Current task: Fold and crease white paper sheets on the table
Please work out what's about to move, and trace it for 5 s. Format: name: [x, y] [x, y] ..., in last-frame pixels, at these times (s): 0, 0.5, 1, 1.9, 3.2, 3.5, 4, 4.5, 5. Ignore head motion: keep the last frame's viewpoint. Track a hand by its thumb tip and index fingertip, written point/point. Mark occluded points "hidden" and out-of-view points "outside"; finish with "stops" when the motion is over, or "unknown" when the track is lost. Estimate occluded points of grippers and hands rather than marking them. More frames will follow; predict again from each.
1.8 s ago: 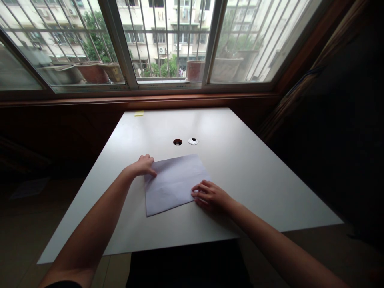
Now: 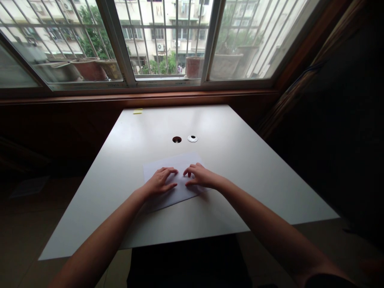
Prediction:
left hand: [176, 185]/[178, 172] [176, 184]/[177, 170] [173, 186]/[170, 183] [156, 198]/[152, 190] [156, 190]/[153, 187] [168, 193]/[163, 186] [170, 187]/[166, 185] [163, 173]/[161, 168] [165, 165]/[158, 162]
right hand: [187, 186]/[184, 177] [184, 182]/[185, 180] [185, 181]/[185, 180] [184, 182]/[186, 181] [181, 183]/[183, 182] [181, 183]/[184, 183] [185, 189]/[182, 187] [192, 201]/[183, 200] [191, 203]/[183, 200]

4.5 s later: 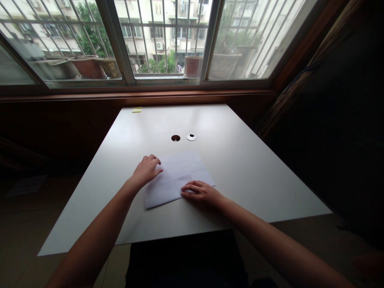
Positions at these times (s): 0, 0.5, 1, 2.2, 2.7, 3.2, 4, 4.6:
left hand: [162, 170]/[160, 166] [164, 163]/[157, 159] [164, 161]/[157, 156] [167, 160]/[172, 154] [169, 162]/[174, 159] [169, 162]/[174, 157] [169, 165]/[171, 164] [159, 188]/[154, 188]
right hand: [191, 197]/[182, 196] [190, 199]/[182, 196] [190, 199]/[182, 195] [189, 196]/[183, 193] [187, 189]/[181, 169] [182, 188]/[180, 178] [179, 180]/[180, 179] [180, 179]/[181, 181]

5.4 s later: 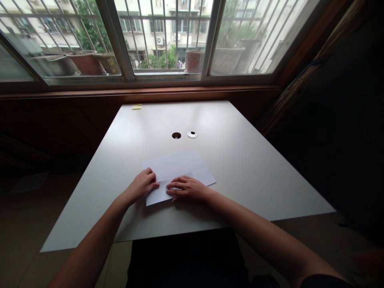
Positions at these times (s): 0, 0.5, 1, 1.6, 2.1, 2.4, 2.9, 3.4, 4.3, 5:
left hand: [158, 184]/[154, 184] [158, 183]/[154, 184] [157, 183]/[154, 183] [158, 183]/[154, 184] [178, 181]/[175, 180] stops
right hand: [174, 201]/[168, 193] [173, 199]/[164, 188] [173, 198]/[164, 188] [187, 193]/[179, 185] [190, 193]/[181, 181] [201, 184]/[193, 173] [198, 191]/[192, 182] [195, 192]/[192, 181] [198, 191]/[195, 178] [201, 185]/[197, 174]

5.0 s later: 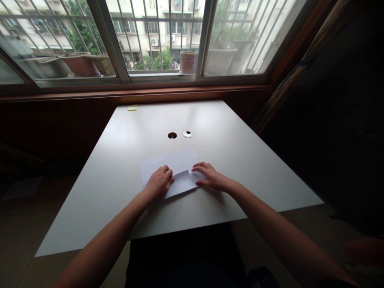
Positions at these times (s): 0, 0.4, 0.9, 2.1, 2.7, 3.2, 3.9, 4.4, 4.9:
left hand: [173, 179]/[171, 179] [174, 178]/[172, 178] [173, 177]/[171, 178] [155, 166]/[154, 160] [159, 164]/[152, 159] [156, 171]/[157, 167] [150, 198]/[143, 179] [148, 198]/[141, 180] [148, 199]/[151, 184]
right hand: [197, 183]/[192, 172] [197, 186]/[192, 176] [193, 184]/[190, 178] [183, 188]/[181, 179] [184, 188]/[182, 178] [182, 183]/[185, 180] [183, 180]/[183, 176] [184, 180]/[183, 177] [184, 179]/[176, 168]

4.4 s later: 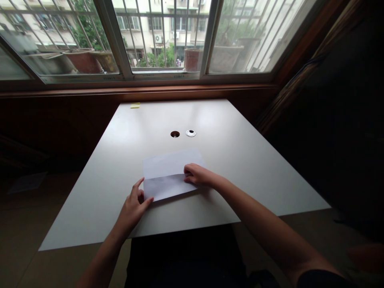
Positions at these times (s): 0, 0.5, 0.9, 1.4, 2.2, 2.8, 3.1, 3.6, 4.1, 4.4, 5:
left hand: [150, 196]/[143, 179] [151, 198]/[154, 183] [176, 196]/[185, 191] [173, 190]/[178, 187] [171, 183]/[185, 177] [175, 186]/[183, 182] [179, 191]/[182, 185] [165, 159]/[165, 150] [164, 164]/[162, 154] [162, 161]/[164, 152] [162, 157]/[169, 151]
right hand: [186, 180]/[186, 176] [187, 179]/[179, 167] [187, 180]/[181, 171] [194, 185]/[190, 178] [194, 179]/[194, 180] [196, 181]/[194, 183] [198, 187]/[195, 186] [198, 192]/[194, 188] [199, 191]/[194, 188] [198, 190]/[193, 188] [197, 191]/[193, 184]

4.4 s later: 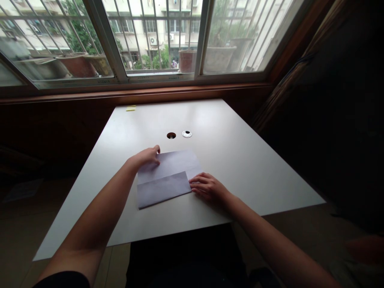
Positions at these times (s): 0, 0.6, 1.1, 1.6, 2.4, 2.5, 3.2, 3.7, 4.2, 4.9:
left hand: [159, 163]/[160, 154] [158, 159]/[165, 152] [158, 159]/[165, 153] [159, 159]/[165, 154] [173, 181]/[170, 180] stops
right hand: [195, 191]/[190, 189] [193, 192]/[189, 185] [193, 191]/[187, 176] [187, 186]/[176, 167] [186, 187]/[180, 168] [188, 188]/[181, 170] [185, 193]/[180, 178] [184, 195]/[180, 179] [192, 193]/[182, 177] [183, 197]/[177, 170]

